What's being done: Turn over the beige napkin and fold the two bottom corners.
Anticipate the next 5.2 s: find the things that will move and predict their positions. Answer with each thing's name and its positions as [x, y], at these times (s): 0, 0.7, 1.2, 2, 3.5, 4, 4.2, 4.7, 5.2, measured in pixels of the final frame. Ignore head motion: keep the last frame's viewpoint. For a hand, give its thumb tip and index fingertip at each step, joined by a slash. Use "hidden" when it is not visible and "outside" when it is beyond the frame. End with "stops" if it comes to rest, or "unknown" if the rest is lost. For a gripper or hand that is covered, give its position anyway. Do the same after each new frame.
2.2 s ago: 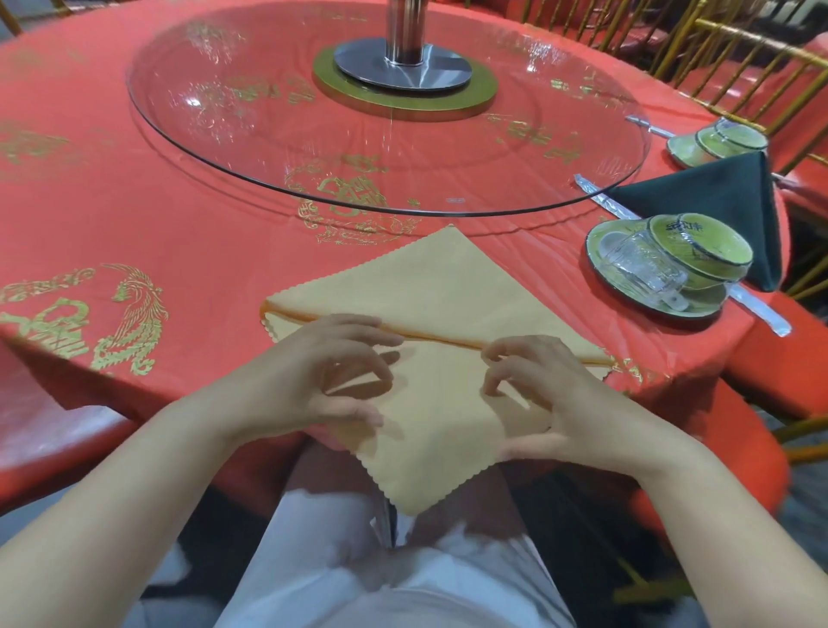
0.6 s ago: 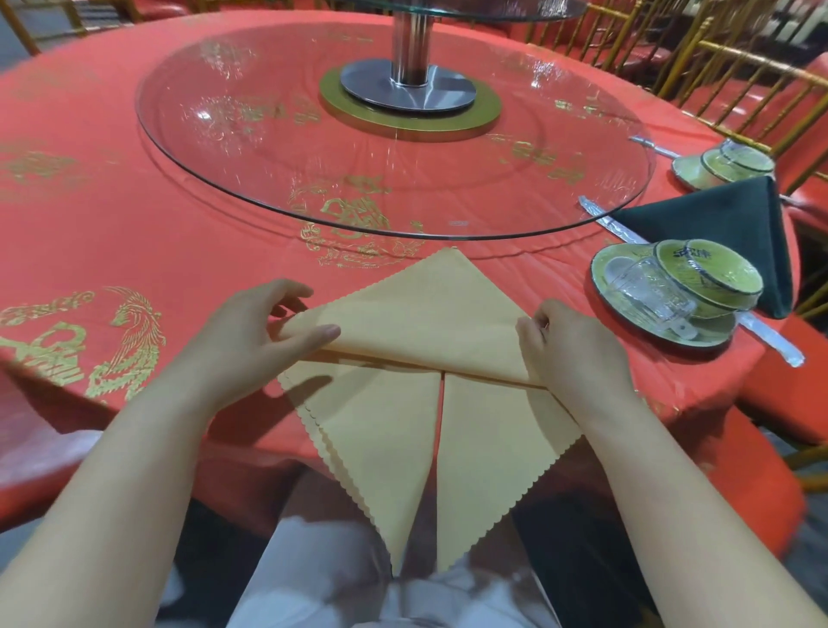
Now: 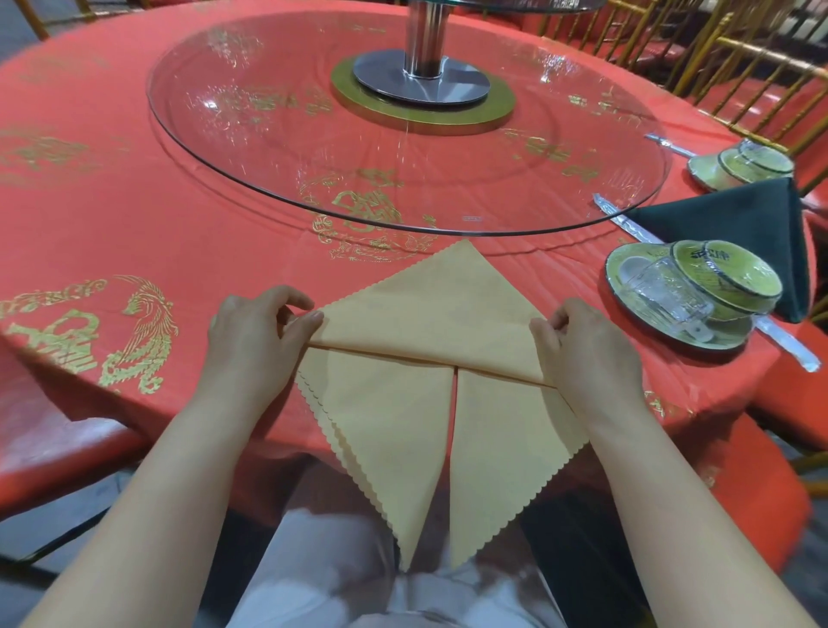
beige cloth napkin: [446, 373] [447, 369] [449, 367] [450, 371] [457, 361] [456, 354] stops
left hand: [319, 311]/[316, 306] [323, 306]/[318, 296] [418, 332]/[399, 291] [388, 330]/[377, 279] [360, 316]/[349, 318] [327, 315]/[322, 297] [328, 312]/[320, 298] [344, 308]/[343, 289] [442, 341]/[414, 285]
right hand: [539, 319]/[553, 331] [537, 314]/[549, 324] [542, 319]/[554, 318] [526, 354]/[524, 308] [430, 293]/[440, 292] [454, 299]/[459, 299] [444, 277]/[475, 258] [453, 267]/[475, 253] [429, 324]/[420, 284]

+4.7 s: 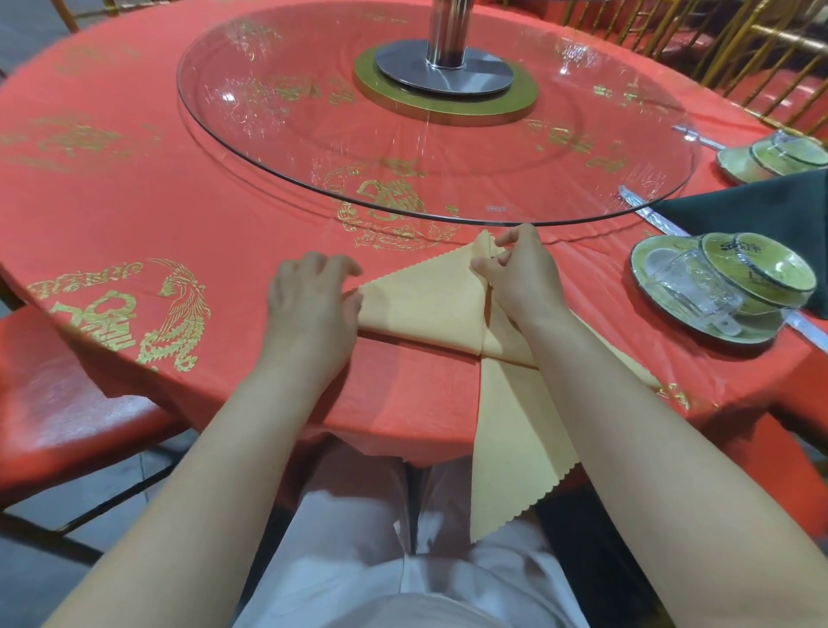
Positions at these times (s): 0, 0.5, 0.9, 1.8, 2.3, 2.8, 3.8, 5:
beige cloth napkin: [481, 342] [481, 342] [479, 342] [495, 348] [500, 320] [487, 310] stops
left hand: [370, 293]/[368, 275] [465, 329]/[438, 273] [477, 339]/[453, 304] [509, 450]/[494, 428] [528, 305]/[514, 317] [469, 300]/[448, 265] [337, 291]/[331, 296] [329, 293]/[319, 285]
right hand: [476, 257]/[498, 243] [453, 312]/[444, 273] [487, 331]/[480, 295] [564, 478]/[563, 427] [587, 389]/[602, 372] [584, 335]/[610, 367] [605, 359]/[620, 370] [605, 351]/[630, 378]

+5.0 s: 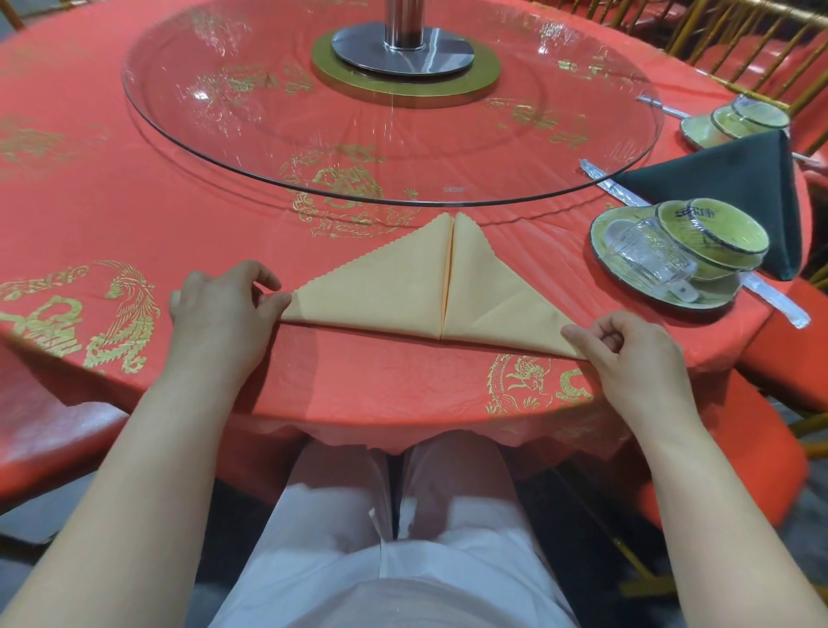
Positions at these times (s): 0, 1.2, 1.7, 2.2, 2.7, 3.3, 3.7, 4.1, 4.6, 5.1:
left hand: [282, 285]/[272, 278] [470, 291]/[468, 236] [469, 296]/[465, 241] [469, 293]/[461, 227] [441, 268]/[442, 203] [359, 296]/[344, 238] [292, 283]/[269, 218] [435, 289]/[428, 247] [442, 295]/[448, 253] [468, 293]/[466, 236]
right hand: [563, 325]/[588, 350] [567, 319]/[589, 330] [482, 365]/[482, 297] [516, 327]/[525, 269] [433, 290]/[426, 245] [439, 290]/[433, 248] [439, 289]/[432, 246] [470, 263]/[471, 227] [463, 271]/[465, 230] [464, 272]/[466, 232]

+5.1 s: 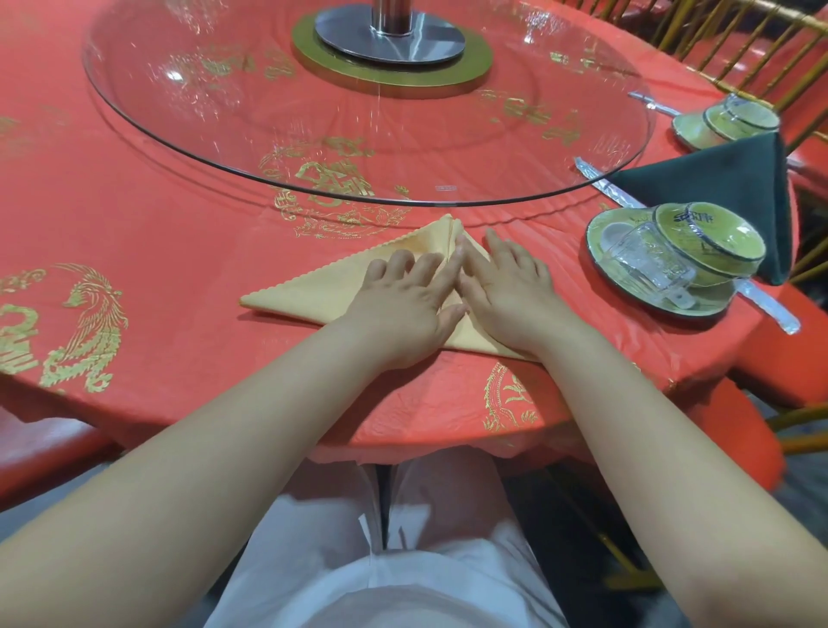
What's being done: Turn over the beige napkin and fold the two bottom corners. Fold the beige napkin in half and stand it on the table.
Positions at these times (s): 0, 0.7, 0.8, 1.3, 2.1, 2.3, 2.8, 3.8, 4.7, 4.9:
beige cloth napkin: [437, 298] [447, 300] [444, 299] [449, 291] [402, 293] [397, 294] [384, 298] [385, 299] [379, 297] [378, 297]
left hand: [463, 299]/[461, 239] [459, 303]/[454, 251] [459, 301]/[454, 249] [461, 310]/[465, 263] [368, 251]/[358, 253] [334, 264]/[347, 267] [283, 283]/[285, 290] [264, 293]/[281, 289] [432, 314]/[394, 258] [432, 315]/[385, 255]
right hand: [458, 276]/[459, 233] [562, 368]/[539, 307] [568, 362]/[547, 313] [580, 305]/[569, 297] [343, 258]/[375, 252] [365, 269]/[403, 257] [423, 247]/[430, 257] [419, 250]/[425, 243] [410, 252]/[432, 251] [409, 252]/[442, 249]

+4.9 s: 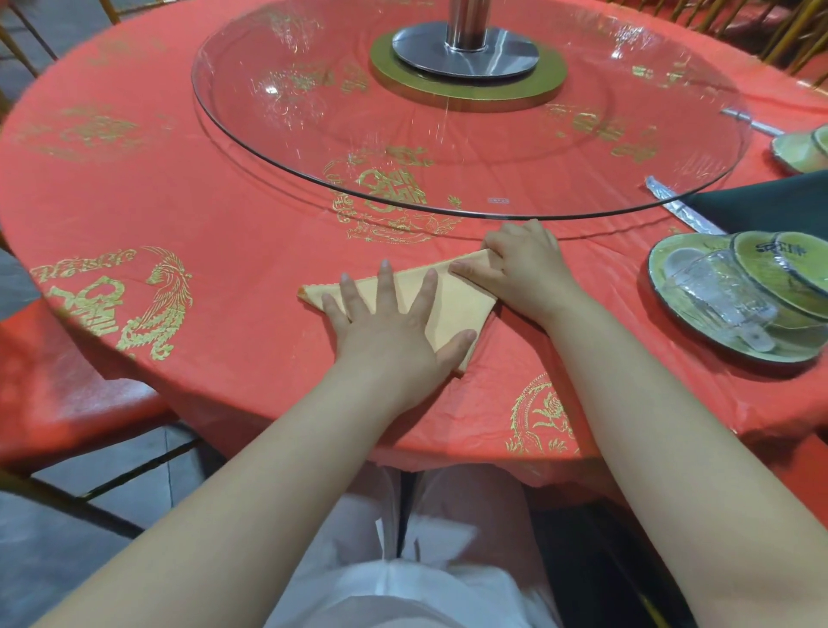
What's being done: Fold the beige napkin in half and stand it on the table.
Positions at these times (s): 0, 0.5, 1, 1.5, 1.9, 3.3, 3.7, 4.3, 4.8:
beige cloth napkin: [417, 303] [426, 301] [419, 304] [418, 302] [417, 304] [435, 286] [467, 259] [577, 331] [584, 332]
left hand: [467, 327]/[427, 262] [473, 334]/[421, 263] [471, 333]/[422, 266] [459, 317]/[407, 261] [402, 313]/[363, 266] [426, 334]/[427, 320] [465, 237]/[477, 232] [609, 213]/[623, 198] [590, 250]/[617, 232]
right hand: [453, 261]/[487, 261] [514, 209]/[529, 220] [461, 274]/[438, 262] [445, 313]/[439, 255] [443, 329]/[448, 250] [449, 362]/[439, 303] [511, 293]/[508, 265] [600, 341]/[601, 313] [640, 288]/[639, 264]

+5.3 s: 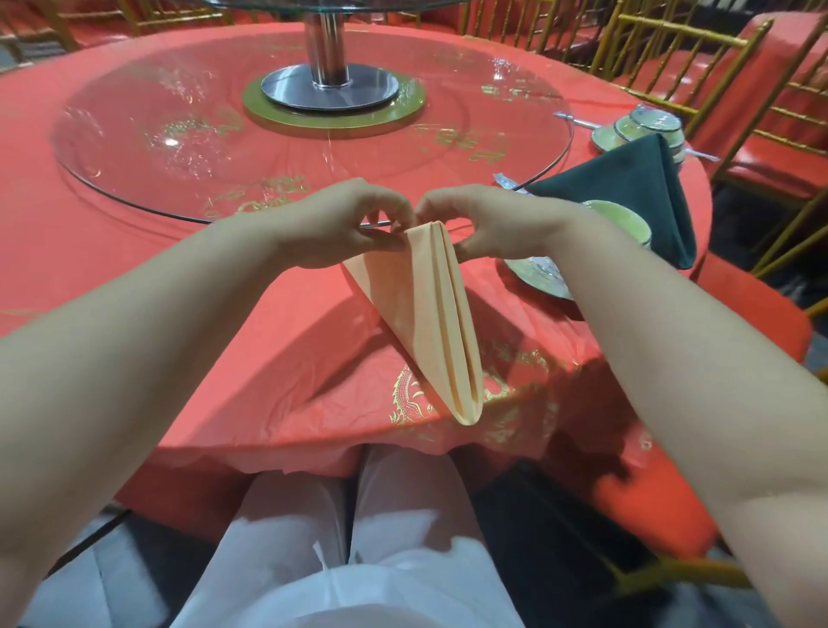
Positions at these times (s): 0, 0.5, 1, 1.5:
right hand: [432, 264]/[417, 240] [464, 253]/[457, 243] [457, 254]/[451, 244] [457, 261]/[447, 248]

